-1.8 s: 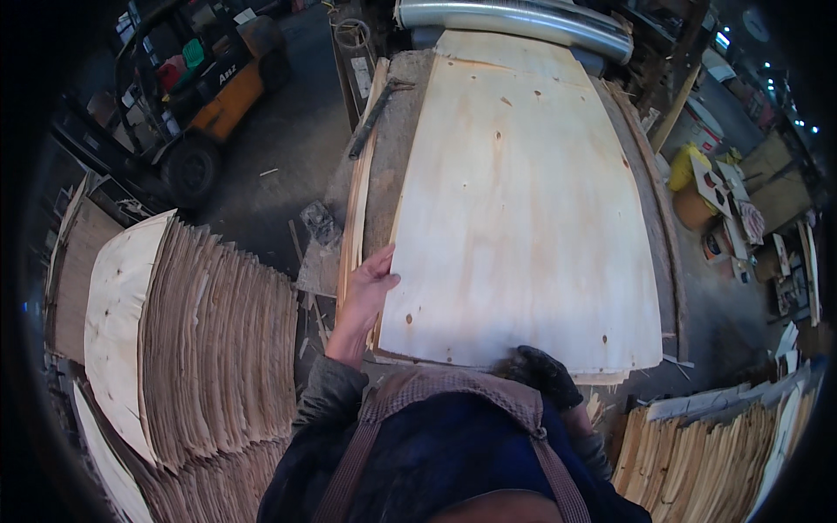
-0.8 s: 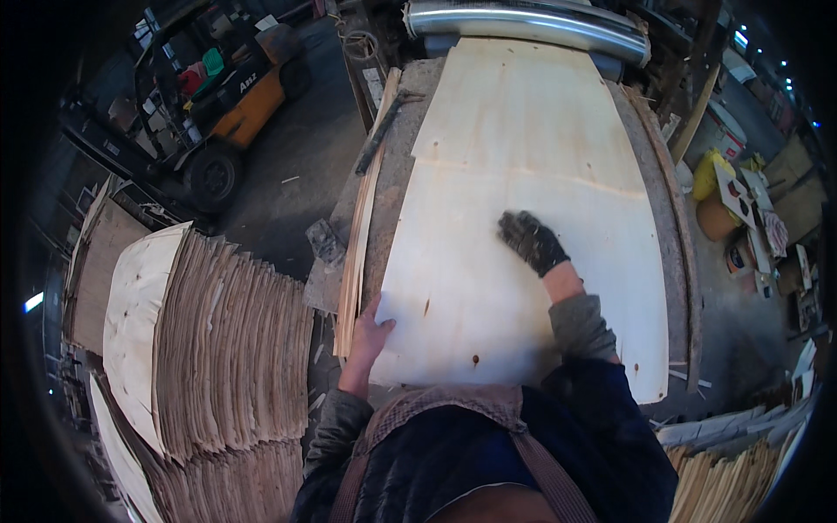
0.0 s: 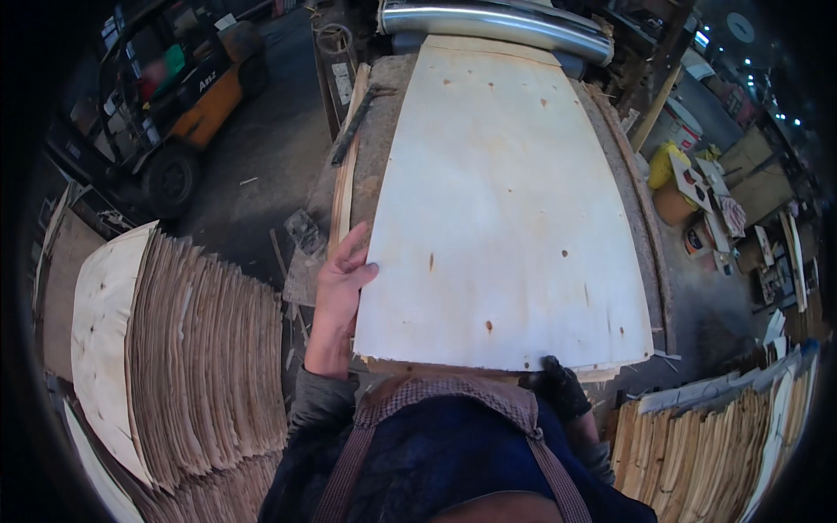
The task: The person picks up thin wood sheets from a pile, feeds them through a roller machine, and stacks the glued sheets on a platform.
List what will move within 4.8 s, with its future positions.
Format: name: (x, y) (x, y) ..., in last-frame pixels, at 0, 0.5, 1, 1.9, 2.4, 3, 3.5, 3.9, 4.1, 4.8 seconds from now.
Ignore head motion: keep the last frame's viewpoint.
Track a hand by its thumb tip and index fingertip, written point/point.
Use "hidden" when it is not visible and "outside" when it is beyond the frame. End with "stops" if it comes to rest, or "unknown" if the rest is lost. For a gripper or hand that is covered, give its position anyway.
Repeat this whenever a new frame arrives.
thin pale wood sheet: (500, 196) (508, 123) (504, 77) hidden hidden hidden hidden hidden hidden hidden
thin pale wood sheet: hidden (496, 291) (507, 219) (504, 180) (531, 104) (512, 52) (512, 52) hidden hidden hidden
thin pale wood sheet: hidden hidden hidden hidden (489, 282) (510, 214) (504, 193) (511, 130) (508, 103) (508, 103)
thin pale wood sheet: hidden hidden hidden hidden hidden hidden hidden (491, 304) (491, 304) (506, 210)
left hand: (376, 270)/(367, 229) (385, 306)/(366, 279) (380, 301)/(374, 276) (375, 272)/(361, 236) (395, 304)/(370, 278) (387, 294)/(387, 260) (374, 263)/(367, 230) (395, 308)/(374, 283) (389, 309)/(368, 286) (391, 284)/(387, 245)
right hand: (551, 359)/(534, 368) (531, 214)/(520, 215) (513, 301)/(497, 289) (540, 357)/(538, 352) (521, 204)/(512, 202) (520, 341)/(503, 329) (537, 358)/(528, 363) (528, 231)/(515, 231) (513, 199)/(500, 193) (545, 363)/(529, 380)

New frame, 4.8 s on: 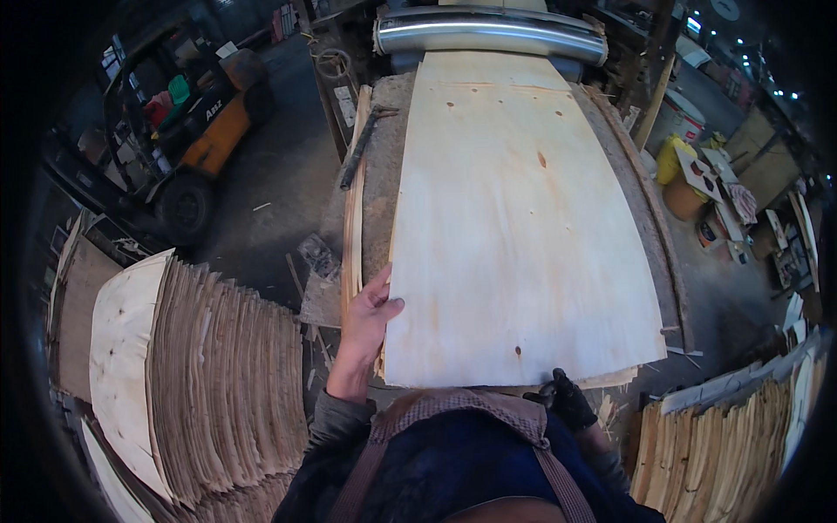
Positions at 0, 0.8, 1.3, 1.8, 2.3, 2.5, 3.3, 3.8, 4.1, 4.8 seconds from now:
thin pale wood sheet: (513, 222) (512, 188) (508, 181) stops
left hand: (402, 303)/(397, 265) (402, 304)/(387, 280) (434, 291)/(417, 271) (437, 291)/(420, 272) (436, 293)/(419, 273) (435, 293)/(419, 274) (428, 294)/(414, 274) stops
right hand: (561, 372)/(546, 389) (545, 340)/(534, 341) (531, 359)/(535, 347) (589, 291)/(604, 274) (578, 296)/(590, 281) stops

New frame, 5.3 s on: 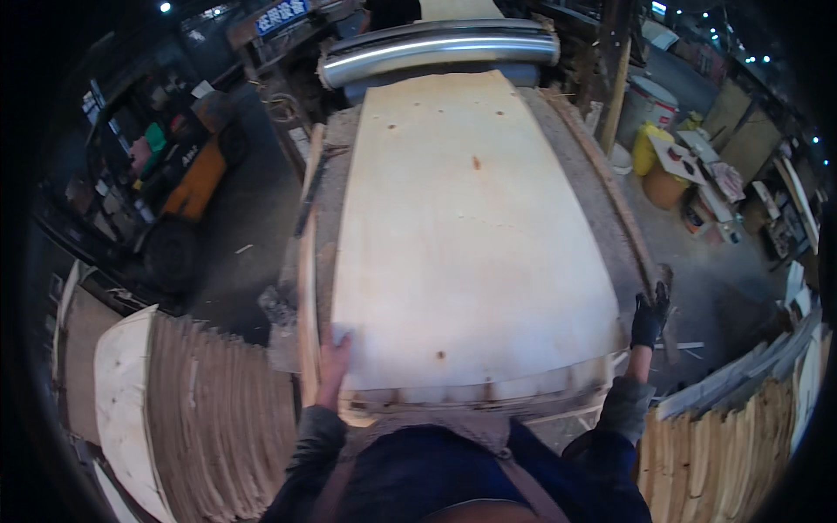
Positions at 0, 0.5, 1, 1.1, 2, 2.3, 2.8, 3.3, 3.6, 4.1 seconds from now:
long wooden pole: (619, 203) (617, 203) (580, 196) (563, 176) (489, 92) (480, 63) (458, 97) (449, 69) (489, 57) (494, 49)
left hand: (347, 338)/(333, 327) (344, 331)/(330, 315) (553, 322)/(555, 302) (579, 295)/(581, 277) (482, 103)/(488, 107) (392, 241)/(388, 225) (376, 280)/(371, 264) stops
right hand: (640, 295)/(660, 286) (642, 323)/(659, 314) (617, 446)/(643, 413) (585, 458)/(626, 415) (521, 228)/(516, 223) (508, 176)/(502, 169) (469, 258)/(471, 249) (447, 181)/(446, 175) (494, 151)/(490, 152) (498, 156)/(499, 154)

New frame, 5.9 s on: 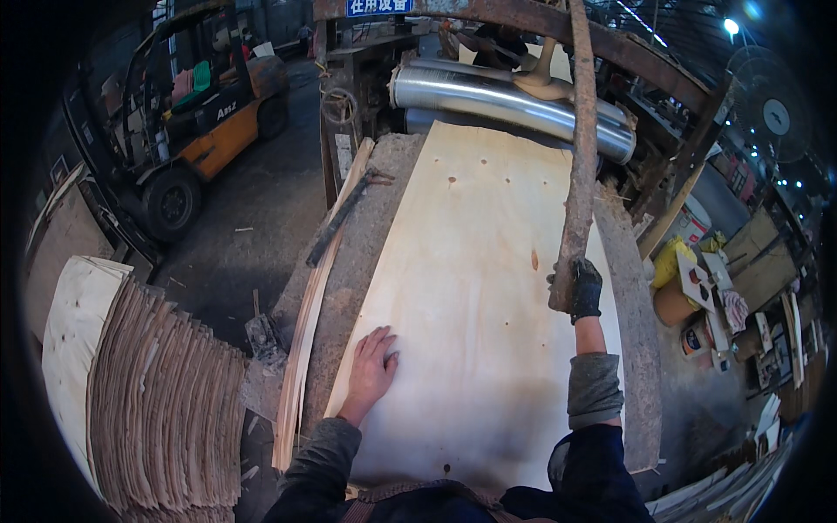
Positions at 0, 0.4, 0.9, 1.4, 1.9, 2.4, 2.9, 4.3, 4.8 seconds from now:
thin pale wood sheet: (481, 290) (481, 290) (481, 290) (481, 290) (481, 290) (481, 290) (481, 290) (505, 317) (509, 322)
long wooden pole: (585, 144) (585, 141) (585, 142) (585, 142) (637, 263) (660, 339) (640, 354) stops
left hand: (394, 356)/(393, 339) (393, 356)/(392, 339) (393, 356)/(392, 339) (394, 356)/(393, 340) (390, 352)/(390, 336) (389, 341)/(389, 324) (382, 342)/(380, 324) (341, 361)/(352, 338) (326, 410)/(326, 379)
right hand: (580, 259)/(567, 258) (579, 259)/(566, 259) (581, 260)/(568, 260) (580, 260)/(567, 261) (602, 464)/(603, 458) (617, 495)/(617, 490) (617, 486)/(615, 485) (521, 467)/(493, 470) (489, 475)/(478, 470)

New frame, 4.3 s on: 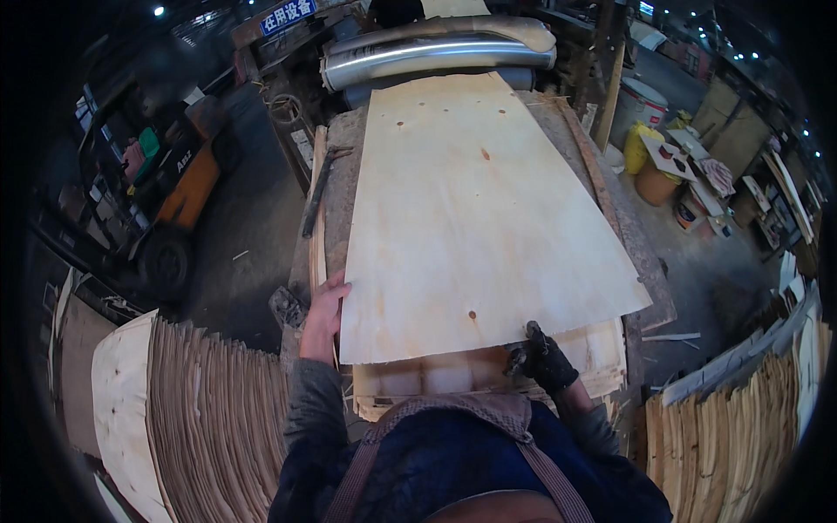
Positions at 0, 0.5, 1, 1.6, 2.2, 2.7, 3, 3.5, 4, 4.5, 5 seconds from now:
thin pale wood sheet: (468, 207) (462, 199) (449, 153) (414, 103) (414, 103) hidden hidden hidden hidden hidden hidden
wavy streaked wood sheet: (458, 374) (458, 374) (458, 374) (468, 253) (435, 236) (456, 153) (450, 122) (450, 122) hidden hidden hidden
tan wood sheet: hidden hidden hidden hidden hidden (464, 316) (475, 266) (452, 235) (469, 176) (460, 127) (460, 127)
pale knotted wood sheet: hidden hidden hidden hidden hidden hidden hidden hidden (467, 346) (479, 266) (463, 244)
left hand: (351, 287)/(355, 270) (353, 339)/(346, 314) (346, 323)/(332, 307) (360, 332)/(357, 323) (333, 296)/(335, 279) (381, 343)/(355, 326) (363, 338)/(354, 328) (334, 303)/(332, 284) (372, 342)/(354, 328) (367, 340)/(358, 330) (335, 312)/(334, 295)
right hand: (531, 329)/(510, 342) (508, 349)/(500, 351) (486, 258)/(476, 273) (487, 356)/(470, 352) (531, 368)/(523, 374) (487, 231)/(477, 232) (482, 300)/(466, 299) (531, 383)/(518, 391) (511, 286)/(506, 292) (489, 274)/(476, 269) (525, 390)/(518, 389)

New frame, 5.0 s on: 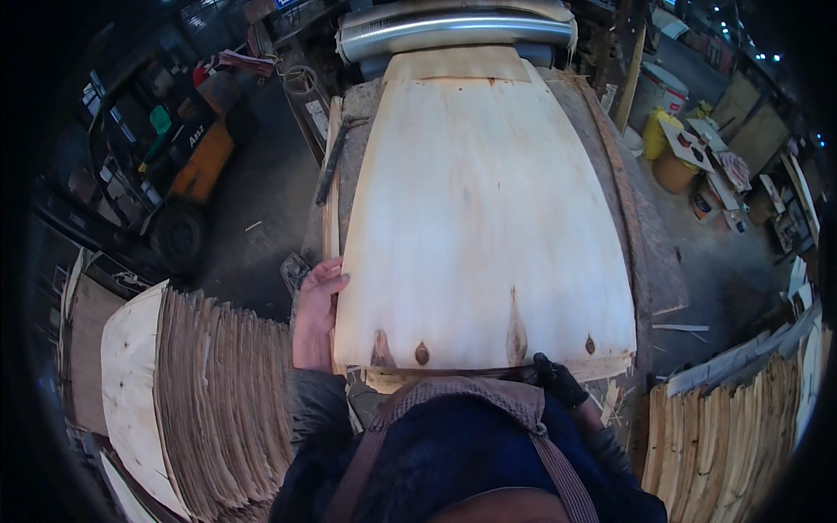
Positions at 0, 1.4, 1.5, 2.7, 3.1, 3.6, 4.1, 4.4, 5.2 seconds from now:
pale knotted wood sheet: (477, 209) (470, 66) (470, 66) hidden hidden hidden hidden hidden hidden
pale knotted wood sheet: hidden (494, 205) (494, 205) (485, 72) (485, 72) (485, 72) hidden hidden hidden
tan wood sheet with small knots: hidden hidden hidden (494, 248) (483, 216) (485, 180) (483, 120) (470, 90) (470, 90)
wood sheet with large dark knots: hidden hidden hidden hidden hidden (463, 356) (463, 356) (484, 238) (486, 180)
left hand: (345, 277)/(345, 260) (347, 292)/(347, 277) (346, 286)/(347, 271) (373, 312)/(364, 298) (353, 292)/(351, 271) (358, 298)/(352, 281) (387, 314)/(368, 303) (363, 310)/(359, 298) (356, 297)/(348, 282)
right hand: (533, 365)/(525, 364) (533, 351)/(515, 349) (538, 358)/(522, 358) (511, 249)/(498, 244) (537, 363)/(523, 361) (549, 329)/(540, 335) (525, 211)/(515, 208) (516, 293)/(501, 291) (546, 318)/(532, 327)

